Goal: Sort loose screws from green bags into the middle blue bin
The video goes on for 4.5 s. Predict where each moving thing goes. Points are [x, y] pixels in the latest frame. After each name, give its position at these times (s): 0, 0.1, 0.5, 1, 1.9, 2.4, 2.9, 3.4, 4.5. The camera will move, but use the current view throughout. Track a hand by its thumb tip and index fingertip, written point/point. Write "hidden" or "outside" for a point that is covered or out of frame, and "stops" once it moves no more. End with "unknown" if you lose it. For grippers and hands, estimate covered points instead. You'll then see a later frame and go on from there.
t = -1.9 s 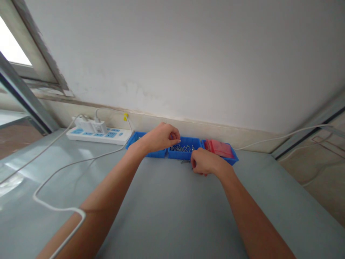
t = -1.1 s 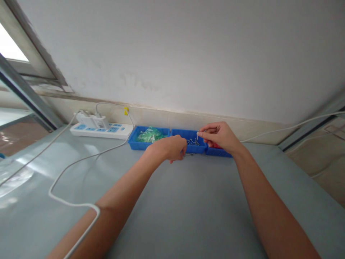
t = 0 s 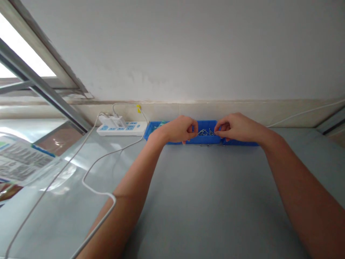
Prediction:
metal screw: hidden hidden hidden hidden hidden hidden [208, 141] [212, 126] hidden
left hand: [194, 136]/[196, 139] [193, 132]/[194, 135] [192, 129]/[192, 130] [195, 131]/[196, 131] [197, 136]/[195, 137] [195, 143]/[193, 147] [195, 149]/[195, 153] [192, 149]/[196, 149] [201, 128]/[200, 128]
right hand: [216, 136]/[215, 137] [218, 138]/[218, 139] [229, 154]/[219, 147] [226, 154]/[223, 154] [219, 155]/[218, 156] [222, 156]/[222, 158] [216, 146]/[214, 147] [212, 127]/[213, 129] [211, 133]/[211, 135]

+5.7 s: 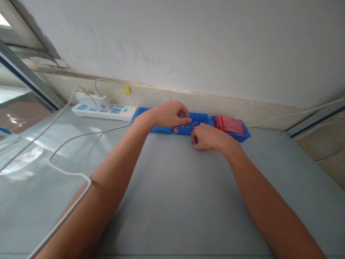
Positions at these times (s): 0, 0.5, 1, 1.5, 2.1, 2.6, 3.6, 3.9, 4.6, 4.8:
metal screw: hidden hidden hidden hidden hidden hidden hidden [188, 154] [176, 153] [179, 151]
left hand: [189, 123]/[187, 125] [182, 132]/[183, 136] [189, 142]/[192, 142] [193, 144]/[191, 146] [190, 141]/[189, 144] [192, 143]/[191, 146] [188, 142]/[189, 147] [185, 144]/[187, 150] [174, 150]/[181, 150] [177, 147]/[185, 147]
right hand: [200, 145]/[196, 147] [196, 132]/[198, 132] [205, 122]/[206, 124] [223, 153]/[217, 149] [201, 149]/[201, 147] [201, 116]/[203, 116] [198, 123]/[201, 126] [203, 126]/[203, 129] stops

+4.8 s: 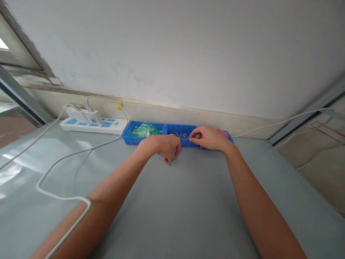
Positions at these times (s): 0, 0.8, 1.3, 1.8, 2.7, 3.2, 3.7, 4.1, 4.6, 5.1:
bunch of green bags: [146, 130] [146, 130] [146, 130] [146, 130] [146, 130] [146, 130] [146, 130] [146, 130] [132, 130] [133, 138]
left hand: [167, 160]/[175, 159] [161, 158]/[167, 157] [191, 135]/[182, 128] [182, 127]/[179, 127] [171, 144]/[172, 122] [169, 152]/[178, 122] [169, 149]/[175, 121] [141, 143]/[149, 117] [134, 145]/[143, 119] [136, 133]/[141, 124]
right hand: [191, 141]/[191, 142] [192, 142]/[191, 143] [193, 144]/[189, 143] [205, 131]/[203, 132] [193, 148]/[188, 126] [195, 150]/[186, 123] [193, 150]/[188, 124] [176, 145]/[177, 124] [154, 145]/[154, 121] [155, 151]/[150, 125]

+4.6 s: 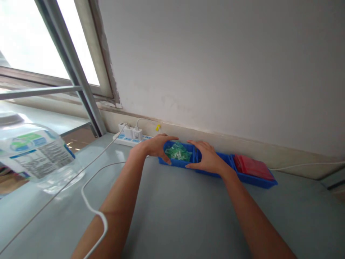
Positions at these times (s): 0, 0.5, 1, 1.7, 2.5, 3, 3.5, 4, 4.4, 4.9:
bunch of green bags: [177, 152] [177, 160] [180, 155] [181, 151] stops
stack of red bags: [253, 168] [253, 168] [253, 168] [245, 164] [244, 170] [243, 164] [241, 164] [243, 164] [249, 169] [249, 164]
left hand: [170, 164]/[177, 139] [176, 154]/[178, 145] [181, 147]/[181, 139] [243, 176]/[241, 159] [243, 184]/[259, 156] [246, 178]/[249, 151] [243, 176]/[244, 161] [243, 177]/[246, 153] [242, 181]/[256, 155] [248, 176]/[253, 154]
right hand: [187, 167]/[187, 142] [187, 173]/[187, 147] [187, 168]/[188, 143] [256, 182]/[264, 155] [265, 186]/[272, 160] [263, 182]/[266, 161] [257, 181]/[255, 167] [253, 187]/[248, 169] [268, 175]/[264, 173] [262, 179]/[254, 169]

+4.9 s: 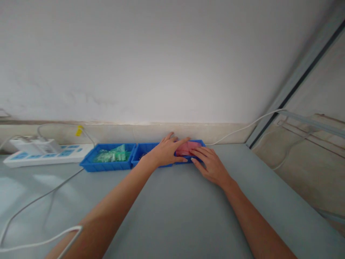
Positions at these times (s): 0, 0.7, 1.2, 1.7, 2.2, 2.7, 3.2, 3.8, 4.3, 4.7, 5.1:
blue plastic bin: [147, 154] [147, 154] [147, 154] [147, 154] [147, 154] [147, 163] [150, 167] [150, 167] [147, 171] [149, 167] [152, 156]
stack of red bags: [188, 148] [180, 153] stops
pile of metal screws: [146, 159] [146, 159] [146, 159] [146, 159] [146, 159] [147, 164] [149, 170] [150, 171] [153, 192] stops
left hand: [186, 160]/[189, 139] [153, 178]/[159, 160] [144, 179]/[150, 162] [137, 175]/[145, 165] [138, 175]/[145, 164] [138, 177]/[142, 179] [141, 184]/[140, 187] [146, 188]/[145, 191] [149, 196]/[148, 200] [141, 186]/[141, 190] [128, 170]/[132, 163]
right hand: [194, 160]/[190, 153] [172, 163]/[168, 158] [169, 168]/[164, 157] [171, 169]/[165, 160] [172, 168]/[166, 161] [165, 175]/[166, 166] [173, 172]/[171, 150] [171, 176]/[168, 155] [172, 176]/[162, 161] [172, 170]/[168, 151] [171, 158]/[166, 139]

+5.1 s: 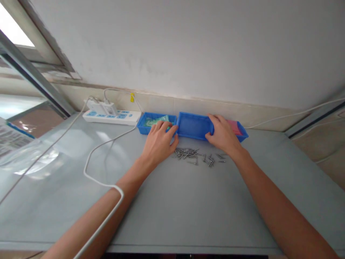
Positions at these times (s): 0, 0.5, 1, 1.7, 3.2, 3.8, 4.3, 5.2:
blue plastic bin: [156, 124] [156, 124] [159, 126] [174, 123] [173, 121] [177, 124] [148, 107] [157, 124]
bunch of green bags: [158, 121] [158, 121] [162, 123] [180, 119] [194, 156] stops
left hand: [177, 135]/[177, 130] [174, 136]/[176, 131] [151, 122]/[155, 120] [183, 128]/[183, 120] [182, 126]/[175, 118] [187, 135]/[181, 122] [138, 108]/[129, 95] [167, 135]/[170, 128]
right hand: [209, 132]/[206, 114] [207, 123]/[202, 124] [169, 139]/[167, 132] [192, 138]/[197, 141] [221, 144]/[220, 145] [203, 147]/[202, 127] [161, 126]/[162, 95] [180, 134]/[175, 121]

